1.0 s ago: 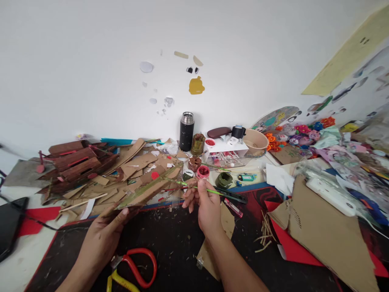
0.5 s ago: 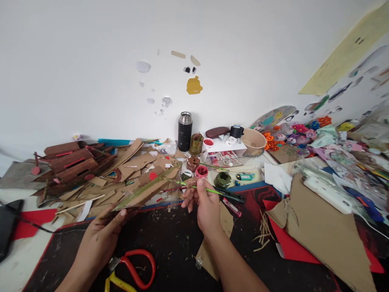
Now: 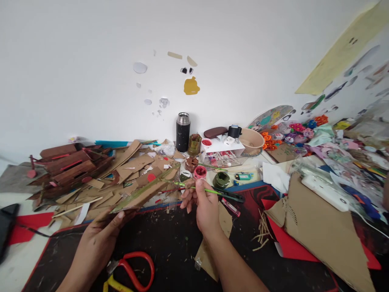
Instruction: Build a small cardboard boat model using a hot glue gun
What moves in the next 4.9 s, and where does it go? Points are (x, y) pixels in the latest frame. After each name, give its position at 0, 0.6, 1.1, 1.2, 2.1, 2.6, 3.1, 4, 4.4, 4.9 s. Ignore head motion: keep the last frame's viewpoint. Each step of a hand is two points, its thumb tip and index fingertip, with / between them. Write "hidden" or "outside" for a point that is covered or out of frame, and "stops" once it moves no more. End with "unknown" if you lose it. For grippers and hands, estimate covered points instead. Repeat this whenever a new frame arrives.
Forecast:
green paintbrush: (193, 187) (193, 185) (192, 185) (190, 186) (188, 187) (192, 183) (186, 191) (195, 183) (196, 183) (200, 180)
left hand: (125, 209)/(125, 198) (124, 209)/(125, 202) (125, 208)/(125, 203) (124, 208)/(123, 205) (122, 208)/(122, 204) (123, 208)/(124, 205) (122, 209)/(123, 205) (123, 208)/(121, 207) (123, 208)/(123, 202) (123, 208)/(123, 203)
right hand: (199, 178)/(188, 188) (199, 177)/(188, 184) (197, 178)/(186, 185) (195, 179)/(185, 185) (194, 182)/(183, 187) (197, 177)/(188, 185) (188, 185)/(177, 191) (200, 177)/(189, 184) (201, 175)/(191, 182) (207, 172)/(196, 178)

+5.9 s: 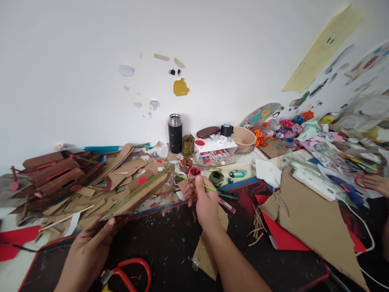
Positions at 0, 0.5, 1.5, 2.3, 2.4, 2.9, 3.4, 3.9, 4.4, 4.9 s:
green paintbrush: (193, 182) (195, 181) (195, 180) (195, 181) (194, 181) (196, 177) (186, 190) (181, 194) (184, 190) (184, 190)
left hand: (118, 216)/(116, 212) (115, 215)/(115, 212) (115, 216)/(114, 214) (119, 217)/(117, 212) (119, 218)/(117, 212) (117, 215)/(119, 211) (117, 215)/(120, 212) (118, 215)/(123, 210) stops
right hand: (198, 174)/(188, 182) (199, 173)/(189, 181) (200, 173)/(190, 181) (199, 173)/(189, 181) (198, 173)/(189, 181) (201, 172)/(193, 180) (190, 183)/(181, 191) (182, 187)/(173, 194) (187, 182)/(179, 191) (187, 182)/(179, 191)

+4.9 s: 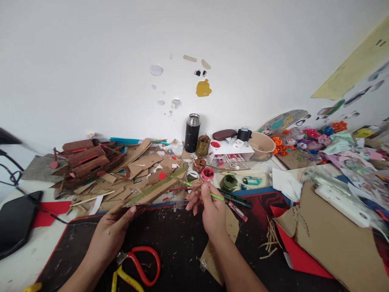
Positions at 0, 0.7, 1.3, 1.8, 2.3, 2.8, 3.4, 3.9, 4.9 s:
small cardboard boat: (154, 191) (154, 192) (156, 193) (155, 193) (154, 193) (154, 192) (154, 192) (155, 192) (163, 197)
green paintbrush: (199, 189) (195, 192) (185, 203) (189, 198) (195, 192) (192, 194) (194, 193) (209, 187) (216, 188)
left hand: (136, 205)/(139, 200) (137, 204)/(140, 199) (138, 206)/(141, 201) (137, 206)/(141, 200) (137, 205)/(141, 198) (137, 205)/(140, 200) (137, 205)/(141, 200) (138, 207)/(138, 202) (154, 225)/(159, 214)
right hand: (204, 182)/(193, 190) (199, 185)/(188, 191) (185, 197)/(174, 204) (192, 191)/(181, 198) (199, 184)/(189, 192) (197, 187)/(186, 195) (199, 185)/(188, 192) (214, 179)/(203, 189) (222, 179)/(208, 185)

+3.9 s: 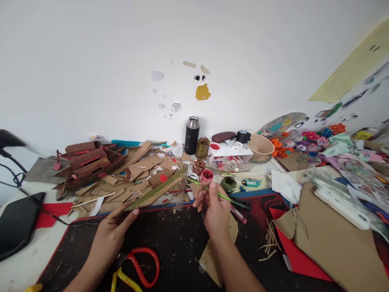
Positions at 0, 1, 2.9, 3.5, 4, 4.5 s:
small cardboard boat: (154, 194) (163, 199) hidden (162, 209) (164, 204) (163, 205)
green paintbrush: (208, 188) (215, 189) (226, 191) (216, 195) stops
left hand: (138, 208)/(138, 204) (154, 227)/(159, 216) unknown
right hand: (212, 181)/(202, 190) (220, 181)/(207, 187) (229, 181)/(214, 187) (220, 186)/(210, 194) stops

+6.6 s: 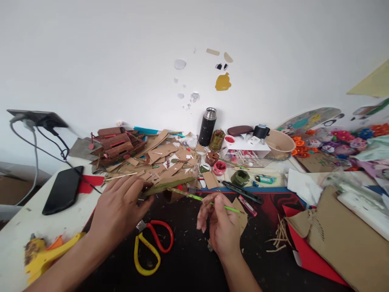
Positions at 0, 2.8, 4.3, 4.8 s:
small cardboard boat: (168, 185) hidden (165, 170) (170, 161)
green paintbrush: (207, 201) (247, 180) (276, 185) (233, 173)
right hand: (216, 194)/(201, 203) (243, 177)/(242, 182) (284, 177)/(269, 184) (243, 164)/(228, 172)

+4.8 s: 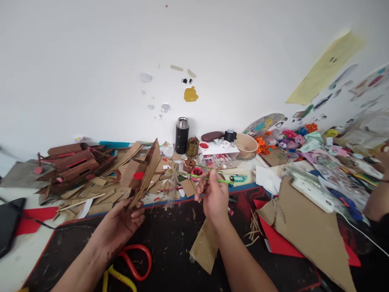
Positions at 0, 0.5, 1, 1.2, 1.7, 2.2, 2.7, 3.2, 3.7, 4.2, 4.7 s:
small cardboard boat: (143, 175) (143, 177) (147, 179) (147, 180) stops
green paintbrush: (206, 178) (186, 184) (183, 187) (182, 187) (185, 185) (180, 188) (186, 184) (185, 184) (182, 186) (192, 179) (187, 182)
left hand: (136, 201)/(131, 201) (138, 201)/(133, 205) (140, 202)/(136, 209) (142, 202)/(136, 209) stops
right hand: (213, 168)/(202, 177) (192, 174)/(182, 186) (187, 178)/(177, 191) (186, 179)/(177, 192) (189, 177)/(180, 188) (184, 178)/(176, 192) (190, 175)/(181, 186) (190, 174)/(180, 185) (187, 177)/(179, 189) (198, 171)/(187, 181) (193, 172)/(183, 184)

